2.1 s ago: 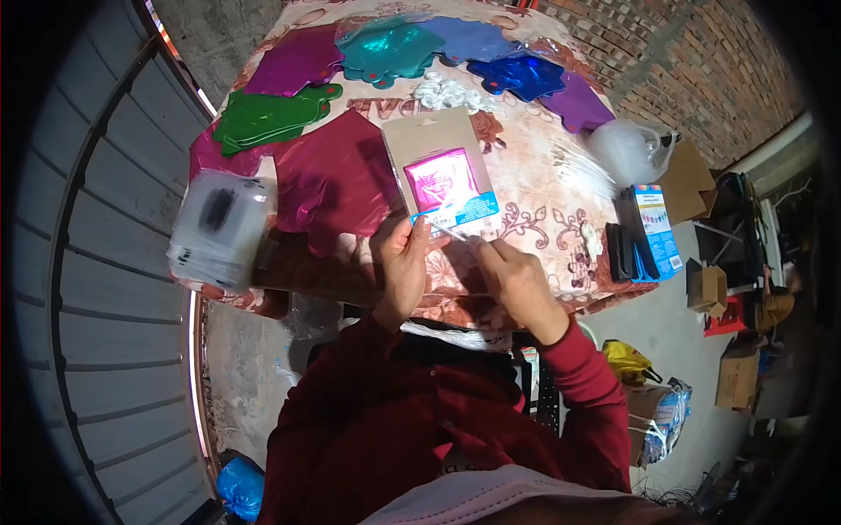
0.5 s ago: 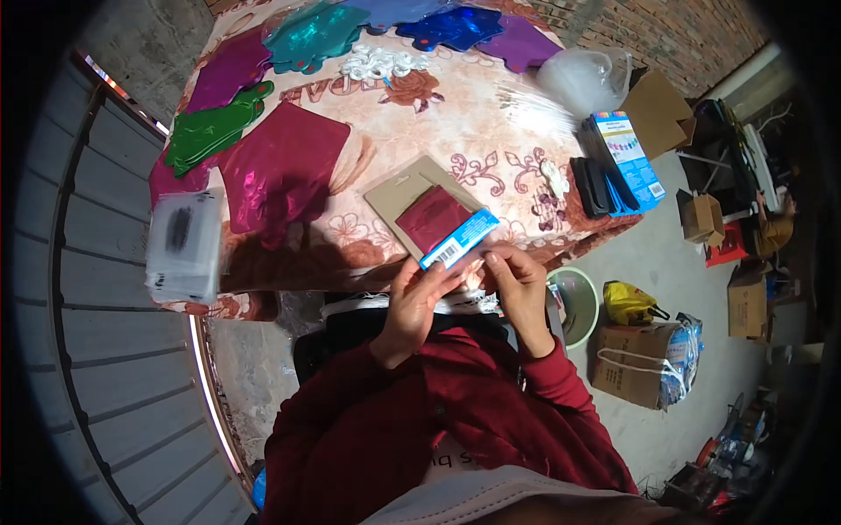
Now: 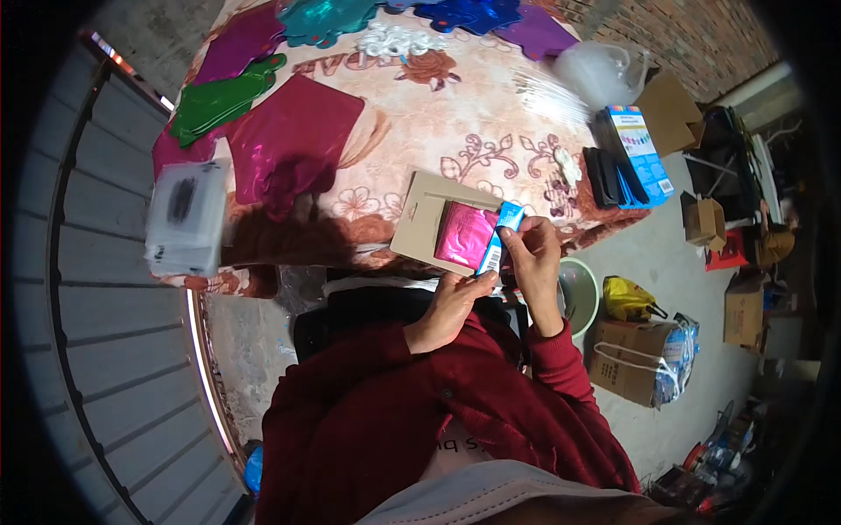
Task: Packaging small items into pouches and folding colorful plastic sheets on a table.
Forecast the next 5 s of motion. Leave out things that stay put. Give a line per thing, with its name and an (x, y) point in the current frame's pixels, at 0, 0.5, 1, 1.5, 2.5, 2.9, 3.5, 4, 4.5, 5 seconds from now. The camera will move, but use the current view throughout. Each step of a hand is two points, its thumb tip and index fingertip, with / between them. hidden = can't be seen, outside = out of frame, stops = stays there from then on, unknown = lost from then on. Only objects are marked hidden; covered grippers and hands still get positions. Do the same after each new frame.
clear pouch with card, pink foil and blue label: (456, 227) (464, 223) (460, 265) (456, 263) (470, 236) (470, 246) (482, 231) (483, 230) (475, 250) (436, 216)
left hand: (487, 274)/(493, 265) (434, 258)/(451, 255) (391, 237)/(410, 239) (394, 229)/(408, 233) (403, 237)/(411, 238) (401, 231)/(405, 231) (408, 253)/(420, 254) (407, 254)/(423, 252) (396, 250)/(423, 247) (443, 232)/(440, 214)
right hand: (509, 227)/(516, 235) (504, 234)/(506, 235) (509, 260)/(507, 253) (505, 252)/(506, 248) (520, 239)/(519, 237) (521, 243)/(518, 236) (535, 236)/(532, 229) (533, 240)/(532, 235) (529, 243)/(523, 233) (484, 230)/(480, 228)

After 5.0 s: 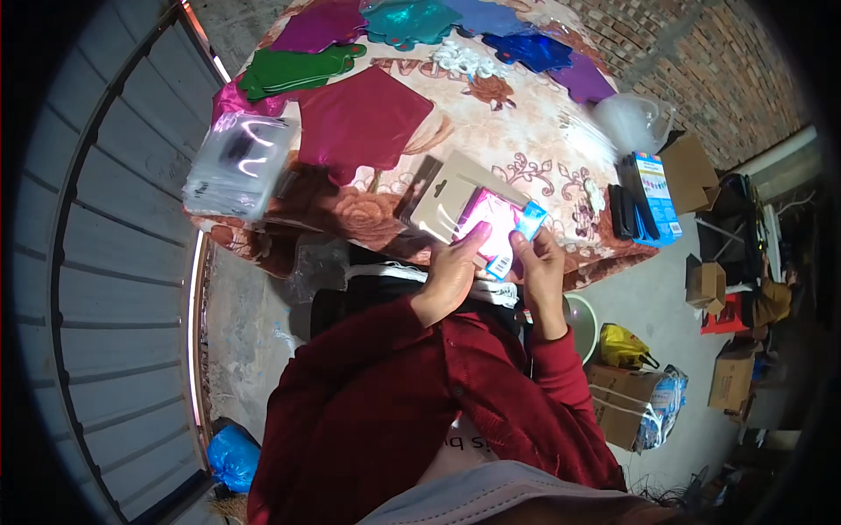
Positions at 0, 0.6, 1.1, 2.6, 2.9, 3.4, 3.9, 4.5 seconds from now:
clear pouch with card, pink foil and blue label: (477, 214) (465, 202) (478, 173) (471, 166) stops
left hand: (482, 228)/(481, 213) (481, 225)/(487, 226) (481, 184)/(489, 182) (467, 191)/(474, 158) (470, 198)/(477, 156) (466, 203)/(473, 157) (472, 203)/(472, 157) (447, 223)/(456, 213)
right hand: (516, 234)/(512, 232) (506, 241)/(503, 247) (535, 219)/(535, 218) (511, 200)/(512, 190) (519, 217)/(516, 212) (510, 211)/(510, 207) (455, 334)/(454, 329) (507, 240)/(513, 211)

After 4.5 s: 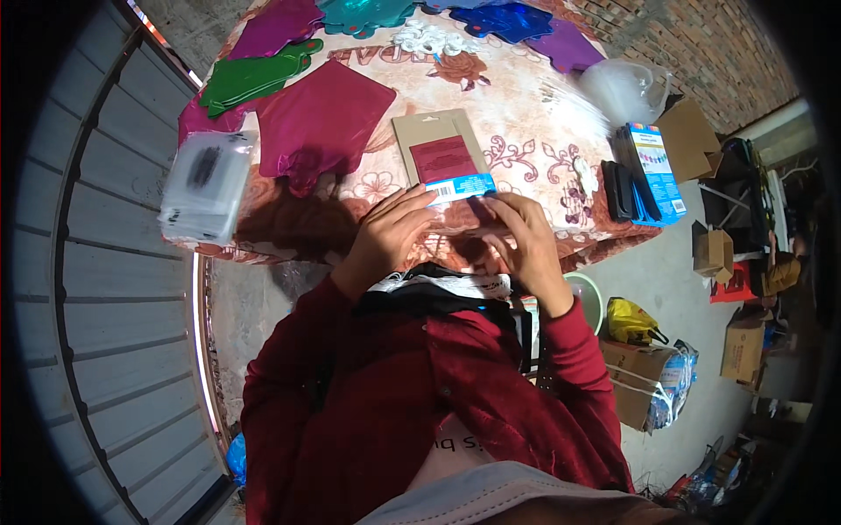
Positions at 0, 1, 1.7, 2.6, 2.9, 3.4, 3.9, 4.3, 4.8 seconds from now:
clear pouch with card, pink foil and blue label: (443, 159) (440, 162) (548, 340) hidden hidden hidden hidden hidden hidden
left hand: (423, 222)/(431, 211) (412, 207)/(418, 193) (533, 352)/(537, 344) (327, 277)/(328, 276) (345, 284)/(340, 284) (347, 265)/(345, 262) (376, 268)/(375, 265) (378, 269)/(380, 264) (359, 260)/(354, 253)
right hand: (491, 235)/(494, 204) (497, 179)/(504, 169) (530, 328)/(527, 312) (611, 237)/(611, 218) (410, 177)/(409, 156) (570, 161)/(572, 151) (601, 184)/(606, 180) (609, 190)/(614, 191) (333, 153)/(340, 110)

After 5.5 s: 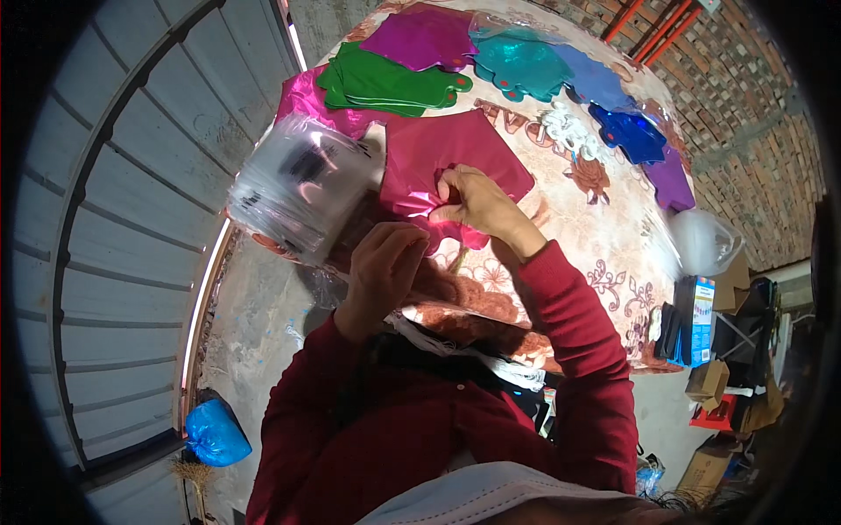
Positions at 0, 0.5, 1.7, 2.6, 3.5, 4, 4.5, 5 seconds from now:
dark pink foil balloon: (451, 167) (456, 165) (456, 170) (454, 161) (556, 271) (618, 264) stops
left hand: (420, 242)/(422, 234) (424, 193)/(416, 187) (433, 197)/(437, 190) (442, 230)/(438, 210) (433, 222)/(428, 191) (420, 233)/(419, 209) (392, 152)/(393, 145) (392, 94)/(388, 100)
right hand: (438, 200)/(449, 194) (449, 191)/(448, 195) (442, 219)/(436, 187) (450, 185)/(462, 165) (549, 295)/(568, 263) (501, 167)/(509, 138) (411, 89)/(423, 88) (426, 64)/(426, 70)

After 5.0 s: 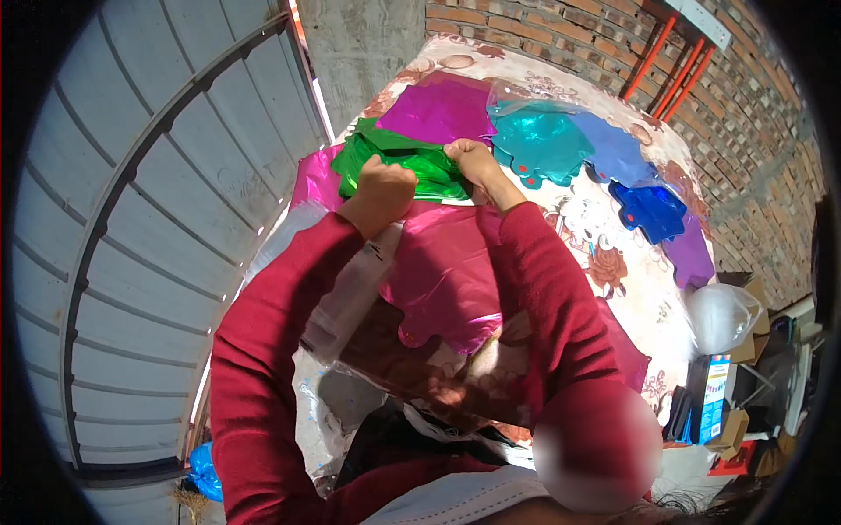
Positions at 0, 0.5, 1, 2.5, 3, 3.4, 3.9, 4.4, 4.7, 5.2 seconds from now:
green foil balloon: (407, 163) (421, 163) (591, 331) (576, 362) (629, 342) stops
magenta foil balloon: (439, 110) (439, 110) (439, 110) (439, 110) (434, 112) (431, 114) (437, 105) (602, 175) (636, 398) (585, 378)
left hand: (406, 183)/(401, 189) (425, 168)/(409, 154) (413, 169)/(401, 142) (493, 419)/(512, 385) (469, 424)/(491, 388) (442, 162)/(445, 139) (461, 146)/(456, 129) (450, 154)/(448, 128) (469, 153)/(459, 130) (446, 122)/(431, 94)
right hand: (442, 145)/(441, 153) (454, 146)/(454, 155) (596, 391)/(606, 387) (550, 364)/(578, 355) (448, 135)/(464, 125) (450, 130)/(455, 134) (470, 113)/(470, 121) (696, 238)/(698, 237) (588, 405)/(586, 413) (531, 416)/(541, 414)

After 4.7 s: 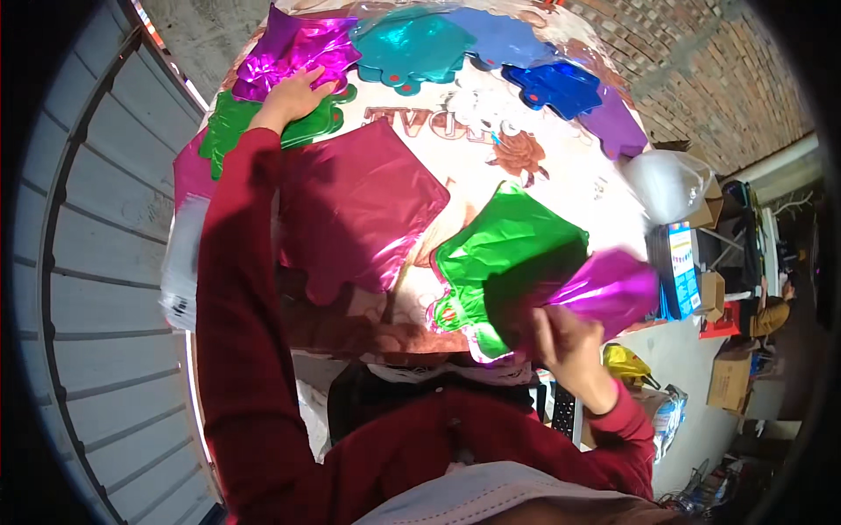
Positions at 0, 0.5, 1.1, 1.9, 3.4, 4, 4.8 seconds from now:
magenta foil balloon: (591, 295) (520, 285) (515, 286) (516, 270) (496, 278) stops
teal foil balloon: hidden hidden hidden hidden (399, 42) (574, 159) (509, 272)
left hand: (334, 85)/(319, 66) (302, 63)/(280, 43) (309, 79)/(285, 66) (304, 87)/(283, 76) (392, 80)/(391, 66) (390, 78)/(383, 62) (512, 362)/(541, 342)
right hand: (540, 310)/(541, 320) (480, 340)/(490, 335) (532, 319)/(544, 266) (548, 221)/(554, 213) (392, 52)/(398, 58) (579, 219)/(579, 216) (526, 209)/(538, 198)

